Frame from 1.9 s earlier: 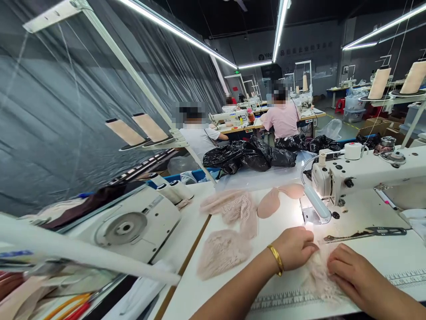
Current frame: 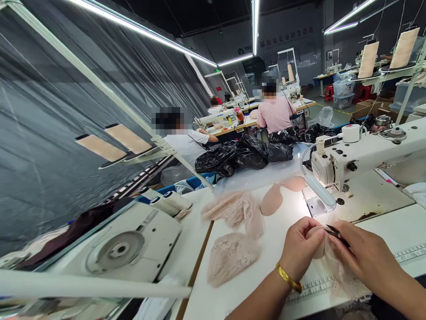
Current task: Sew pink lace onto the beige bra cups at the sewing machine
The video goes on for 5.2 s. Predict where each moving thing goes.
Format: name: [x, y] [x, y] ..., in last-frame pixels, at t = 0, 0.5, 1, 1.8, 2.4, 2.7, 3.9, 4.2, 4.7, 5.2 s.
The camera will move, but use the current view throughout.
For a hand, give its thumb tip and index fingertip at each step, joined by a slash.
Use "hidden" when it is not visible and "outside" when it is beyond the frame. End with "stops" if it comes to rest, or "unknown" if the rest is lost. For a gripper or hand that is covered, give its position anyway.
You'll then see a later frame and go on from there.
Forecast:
beige bra cup: [319, 246] [319, 246] [321, 247] [321, 246] [321, 244] [322, 246] [323, 242] [328, 239] stops
pink lace piece: [341, 268] [340, 268] [341, 270] [345, 259] [344, 264] [345, 267] [352, 269] [358, 270] [354, 264] [357, 270]
black thread snips: [335, 234] [335, 232] [333, 231] [355, 227] [335, 230] [335, 230] [386, 207] stops
left hand: [326, 233]/[322, 233] [324, 232]/[322, 235] [325, 233]/[323, 237] [329, 231]/[323, 236] [326, 229]/[321, 231] [327, 232]/[324, 234] [334, 244]/[333, 242] [336, 248]/[332, 247] [329, 234]/[327, 238] [333, 239]/[332, 242]
right hand: [334, 238]/[332, 238] [335, 234]/[332, 233] [336, 235]/[331, 232] [341, 230]/[352, 239] [337, 234]/[332, 229] [338, 232]/[332, 229] [335, 243]/[341, 246] [339, 234]/[353, 239] [355, 221]/[359, 226] [341, 234]/[347, 247]

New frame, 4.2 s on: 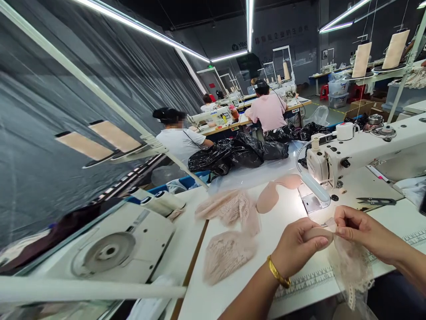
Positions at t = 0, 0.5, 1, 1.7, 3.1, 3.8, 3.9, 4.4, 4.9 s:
beige bra cup: [322, 234] [316, 234] [319, 234] [316, 234] [335, 263] [329, 270] [333, 271] [329, 267] [323, 260]
pink lace piece: [351, 262] [347, 256] [349, 262] [348, 255] [352, 262] [345, 258] [344, 249] [343, 255] [342, 255]
left hand: [330, 242]/[326, 241] [323, 229]/[322, 233] [327, 234]/[326, 237] [325, 228]/[318, 232] [339, 244]/[331, 241] [334, 237]/[321, 251] [332, 235]/[324, 250] [324, 228]/[328, 237] [318, 221]/[319, 230]
right hand: [333, 229]/[346, 233] [348, 216]/[352, 221] [334, 229]/[340, 240] [339, 226]/[342, 230] [340, 229]/[338, 242] [343, 240]/[345, 253] [342, 242]/[344, 253] [336, 247]/[340, 258] [330, 239]/[330, 239]

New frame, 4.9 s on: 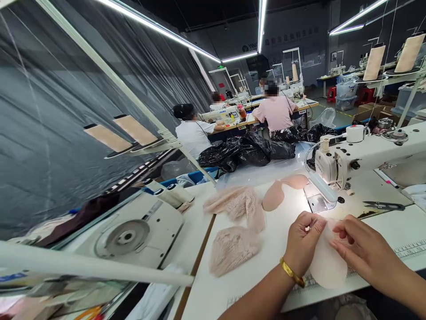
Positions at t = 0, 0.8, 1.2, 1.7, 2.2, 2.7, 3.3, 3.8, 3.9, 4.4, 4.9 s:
beige bra cup: [328, 260] [335, 265] [334, 267] [335, 274] [333, 273] [342, 276] [352, 280] [357, 277] [358, 277] [357, 271] [341, 248]
pink lace piece: [347, 256] [352, 254] [355, 245] [353, 247] [352, 244] [357, 239] [346, 269] [347, 264] [348, 264] [349, 261] [334, 242]
left hand: [324, 221]/[325, 230] [330, 226]/[331, 231] [333, 229]/[332, 229] [337, 233]/[329, 242] [342, 241]/[336, 241] [347, 289]/[351, 289] [335, 263]/[337, 248] [344, 261]/[343, 256] [343, 257]/[345, 250] [336, 241]/[340, 240] [326, 227]/[326, 224]
right hand: [336, 240]/[336, 240] [340, 231]/[342, 240] [352, 212]/[353, 220] [348, 223]/[346, 229] [366, 225]/[361, 220] [385, 247]/[375, 256] [396, 295]/[370, 249] [368, 262]/[359, 227] [366, 264]/[358, 227] [368, 257]/[360, 225] [363, 262]/[354, 232]

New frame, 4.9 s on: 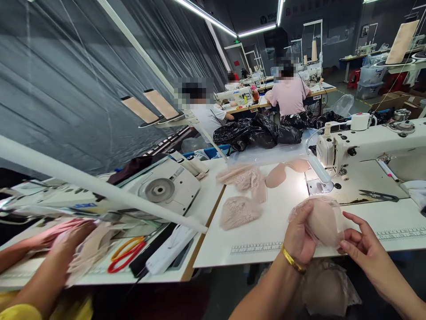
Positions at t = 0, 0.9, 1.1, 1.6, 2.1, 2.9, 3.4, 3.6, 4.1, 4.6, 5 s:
beige bra cup: [326, 223] [330, 231] [322, 211] [329, 206] [330, 206] [322, 199] [322, 198] [322, 198] [321, 197] [322, 197] [320, 201]
pink lace piece: [321, 219] [337, 244] [332, 234] [339, 224] [340, 224] [327, 215] [327, 208] [326, 206] [325, 204] [318, 192] [320, 190]
right hand: [342, 236]/[341, 214] [334, 211]/[329, 217] [330, 193]/[328, 202] [335, 193]/[326, 198] [336, 191]/[326, 195] [337, 193]/[328, 199] [340, 191]/[332, 194] [341, 189]/[333, 192] [339, 190]/[331, 189] [334, 190]/[332, 198] [336, 189]/[334, 201]

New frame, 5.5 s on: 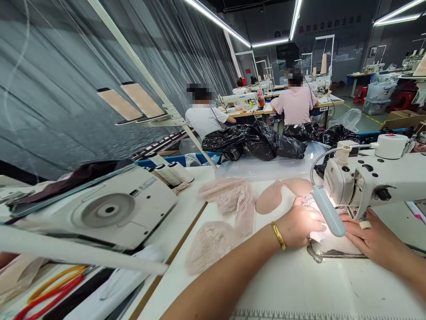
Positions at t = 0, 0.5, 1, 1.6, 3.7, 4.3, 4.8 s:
beige bra cup: [329, 237] [329, 238] [329, 237] [330, 233] [316, 203] stops
pink lace piece: [324, 223] [324, 223] [325, 224] [325, 221] [302, 204] stops
pink lace piece: [212, 245] [212, 245] [212, 245] [212, 245] outside outside outside
left hand: [311, 233]/[323, 236] [313, 232]/[324, 233] [316, 234]/[324, 234] [315, 233]/[325, 232] [260, 318]/[261, 309] [301, 300]/[302, 276] [302, 290]/[297, 270]
right hand: [345, 230]/[334, 231] [348, 229]/[340, 229] [351, 225]/[345, 223] [351, 228]/[349, 227] unknown

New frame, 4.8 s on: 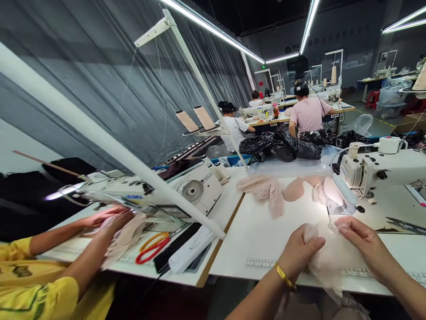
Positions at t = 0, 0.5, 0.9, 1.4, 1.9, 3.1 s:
pink lace piece: [331, 256] [326, 250] [329, 257] [337, 277] [301, 207] [299, 212]
beige bra cup: [294, 189] [296, 187] [322, 228] [326, 258] [334, 220] [340, 217]
left hand: [324, 237]/[319, 232] [294, 193]/[296, 196] [312, 221]/[311, 222] [331, 253]/[328, 241] [329, 231]/[325, 232] [338, 221]/[336, 221]
right hand: [339, 227]/[338, 233] [335, 224]/[332, 226] [339, 219]/[333, 225] [345, 242]/[339, 245] [342, 221]/[338, 228] [353, 219]/[348, 224]

